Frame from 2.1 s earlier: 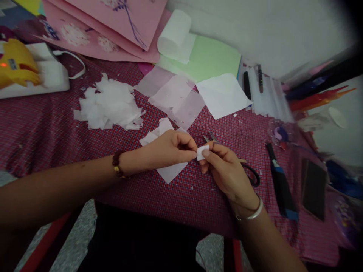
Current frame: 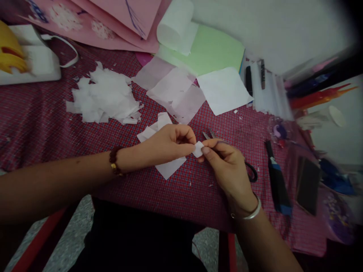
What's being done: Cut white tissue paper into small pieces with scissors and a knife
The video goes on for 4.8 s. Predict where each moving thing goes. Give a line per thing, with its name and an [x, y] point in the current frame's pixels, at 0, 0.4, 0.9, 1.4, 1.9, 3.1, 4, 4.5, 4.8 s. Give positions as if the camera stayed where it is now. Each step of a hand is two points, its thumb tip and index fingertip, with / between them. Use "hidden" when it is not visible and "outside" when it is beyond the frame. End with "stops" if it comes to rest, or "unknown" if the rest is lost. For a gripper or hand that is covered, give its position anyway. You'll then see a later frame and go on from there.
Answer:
small folded white tissue piece: [198, 150] [198, 146] [193, 142] [197, 145] [197, 143] [191, 119] [189, 130] [192, 137] [190, 136]
long pointed wooden stick: [241, 158] [241, 158] [241, 158] [241, 158] [241, 158] [208, 156] [290, 157] [275, 188] [250, 166]
left hand: [196, 150]/[193, 149] [193, 146]/[189, 145] [196, 139]/[188, 140] [197, 143]/[192, 143] [196, 144]/[190, 137] [192, 116]/[180, 129] [189, 126]/[184, 133] [194, 134]/[182, 143] [193, 137]/[190, 137]
right hand: [201, 147]/[198, 151] [200, 147]/[200, 153] [203, 145]/[203, 154] [198, 147]/[201, 158] [199, 148]/[199, 154] [212, 155]/[208, 156] [227, 129]/[220, 133] [261, 152]/[254, 147] [238, 144]/[235, 128]

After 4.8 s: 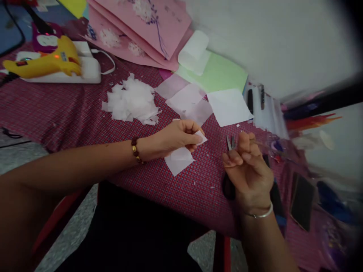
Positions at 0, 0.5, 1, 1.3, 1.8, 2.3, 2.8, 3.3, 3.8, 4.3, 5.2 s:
small folded white tissue piece: [201, 138] [199, 152] [206, 148] [202, 142] [200, 145] [201, 146] [200, 147] [200, 146] [200, 150] [203, 149] [202, 152]
long pointed wooden stick: [250, 170] [243, 180] [240, 181] [256, 169] [261, 154] [249, 164] [248, 164] [254, 170] [247, 164] [252, 160] [255, 159]
left hand: [204, 140]/[201, 139] [201, 159]/[217, 135] [211, 150]/[206, 152] [208, 145]/[203, 146] [205, 148]/[202, 153] [205, 149]/[206, 155] [204, 150]/[206, 157] [202, 150]/[201, 157] [202, 155]/[205, 157] [205, 150]/[203, 155] [204, 150]/[207, 158]
right hand: [241, 149]/[239, 136] [207, 154]/[216, 148] [207, 153]/[214, 152] [218, 148]/[215, 145] [229, 148]/[223, 149] [229, 148]/[215, 148] [223, 149]/[210, 151] [224, 151]/[212, 152] [221, 149]/[211, 151] [222, 150]/[220, 150] [219, 151]/[218, 153]

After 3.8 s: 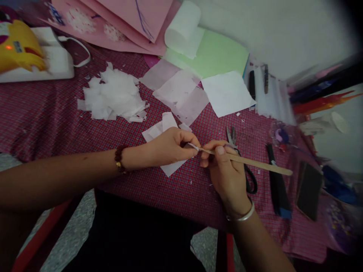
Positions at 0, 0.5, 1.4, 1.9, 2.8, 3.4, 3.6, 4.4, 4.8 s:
small folded white tissue piece: [194, 147] [196, 146] [196, 150] [197, 151] [196, 154] [195, 155] [195, 155] [194, 154] [195, 150]
long pointed wooden stick: [247, 161] [252, 157] [256, 154] [255, 155] [252, 154] [244, 146] [249, 159] [242, 143] [244, 142]
left hand: [196, 154]/[200, 155] [199, 148]/[197, 153] [198, 148]/[202, 156] [197, 149]/[201, 159] [200, 152]/[201, 161] [196, 154]/[188, 162] [196, 157]/[192, 162] [196, 157]/[207, 144] [196, 150]/[206, 140]
right hand: [216, 146]/[205, 149] [217, 147]/[215, 147] [215, 147]/[213, 150] [213, 147]/[212, 149] [211, 148]/[210, 150] [200, 154]/[201, 152] [200, 153]/[200, 158] [195, 155]/[198, 159] [199, 154]/[198, 156]

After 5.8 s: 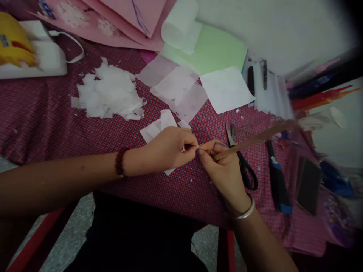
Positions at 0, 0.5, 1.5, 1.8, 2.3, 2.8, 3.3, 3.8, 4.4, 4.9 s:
small folded white tissue piece: [197, 150] [198, 147] [203, 146] [200, 147] [201, 146] [202, 146] [201, 147] [199, 144] [193, 151] [198, 158]
long pointed wooden stick: [251, 141] [247, 140] [256, 141] [256, 142] [256, 142] [257, 140] [263, 145] [255, 142] [229, 148] [252, 145]
left hand: [194, 149]/[193, 156] [195, 149]/[195, 156] [199, 146]/[195, 152] [197, 146]/[194, 154] [196, 147]/[196, 150] [197, 147]/[195, 154] [199, 149]/[195, 152] [198, 140]/[197, 142] [195, 151]/[201, 142] [199, 161]/[201, 150]
right hand: [198, 150]/[197, 155] [198, 150]/[201, 152] [204, 144]/[205, 147] [202, 146]/[202, 151] [203, 144]/[204, 149] [203, 144]/[203, 150] [202, 146]/[203, 151] [203, 146]/[204, 148] [197, 150]/[199, 150] [192, 163]/[202, 166]

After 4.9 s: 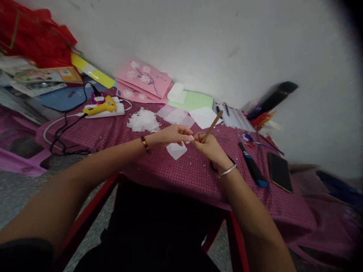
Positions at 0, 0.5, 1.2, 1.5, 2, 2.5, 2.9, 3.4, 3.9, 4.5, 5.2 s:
small folded white tissue piece: [192, 139] [187, 125] [188, 130] [188, 131] [189, 132] stops
long pointed wooden stick: [212, 127] [214, 117] [216, 121] [216, 123] stops
left hand: [192, 139]/[193, 137] [187, 127]/[189, 126] [190, 130]/[189, 132] [189, 130]/[190, 133] [192, 132]/[188, 136] stops
right hand: [189, 141]/[195, 144] [201, 118]/[200, 120] [197, 124]/[193, 125] [198, 124]/[196, 125] [197, 126]/[194, 126] [198, 126]/[195, 126] [196, 126]/[193, 127] stops

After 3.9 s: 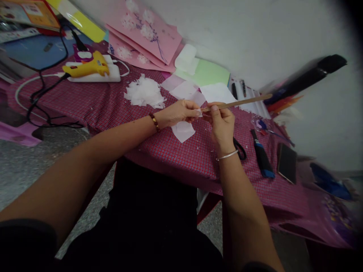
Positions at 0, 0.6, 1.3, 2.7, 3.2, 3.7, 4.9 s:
long pointed wooden stick: [238, 103] [237, 103] [235, 105] [217, 97] [215, 99] [224, 98] [208, 103]
left hand: [203, 115]/[198, 117] [204, 115]/[199, 117] [204, 115]/[199, 118] [194, 113]/[200, 105] [201, 116]/[197, 122] [196, 115]/[196, 121] [200, 107]/[197, 113]
right hand: [212, 105]/[208, 106] [211, 107]/[206, 107] [210, 106]/[208, 106] [203, 113]/[205, 117] [204, 113]/[202, 116] [208, 112]/[208, 115] [199, 114]/[198, 118]

